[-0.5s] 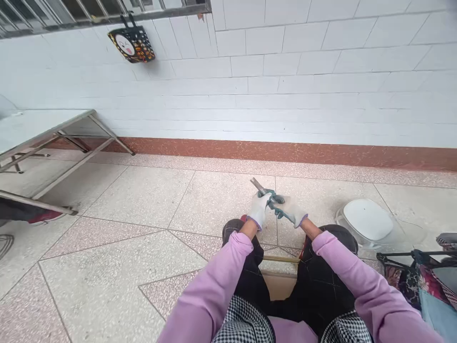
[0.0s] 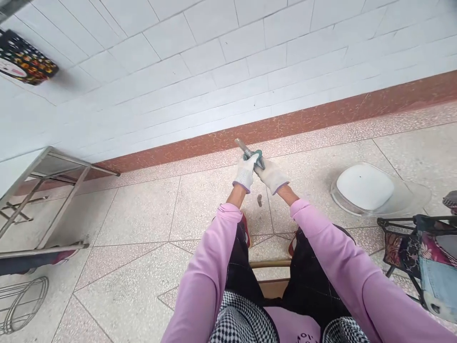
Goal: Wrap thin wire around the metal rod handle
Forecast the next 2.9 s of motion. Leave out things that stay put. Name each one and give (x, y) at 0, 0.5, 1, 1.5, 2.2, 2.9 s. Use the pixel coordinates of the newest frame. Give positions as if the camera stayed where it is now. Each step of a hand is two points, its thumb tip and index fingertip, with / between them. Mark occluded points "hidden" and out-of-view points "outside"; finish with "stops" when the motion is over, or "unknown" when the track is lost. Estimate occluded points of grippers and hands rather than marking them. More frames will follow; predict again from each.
metal rod with wire-wrapped handle: (248, 152) (266, 160) (266, 162) (267, 163) (282, 156) (278, 183)
short stick spool of thin wire: (259, 200) (256, 210) (253, 220) (265, 187) (263, 209) hidden
left hand: (264, 148)/(260, 150) (272, 162)/(270, 161) (272, 175)/(272, 164) (272, 170)/(273, 168) (269, 175)/(272, 173) (272, 185)/(269, 183)

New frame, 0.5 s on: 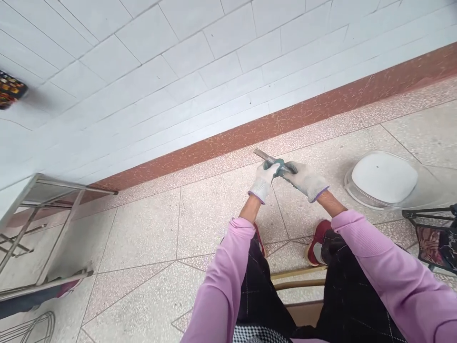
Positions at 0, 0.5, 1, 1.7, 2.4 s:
metal rod with wire-wrapped handle: (273, 161) (275, 164) (278, 166) (293, 155) (290, 185)
short stick spool of thin wire: (272, 220) (270, 232) (278, 193) (280, 218) hidden
left hand: (280, 162)/(278, 162) (283, 177)/(281, 165) (283, 173)/(284, 170) (281, 178)/(284, 176) (285, 189)/(281, 187)
right hand: (277, 173)/(281, 173) (282, 177)/(284, 178) (283, 175)/(284, 182) (294, 167)/(296, 171) (295, 187)/(297, 186)

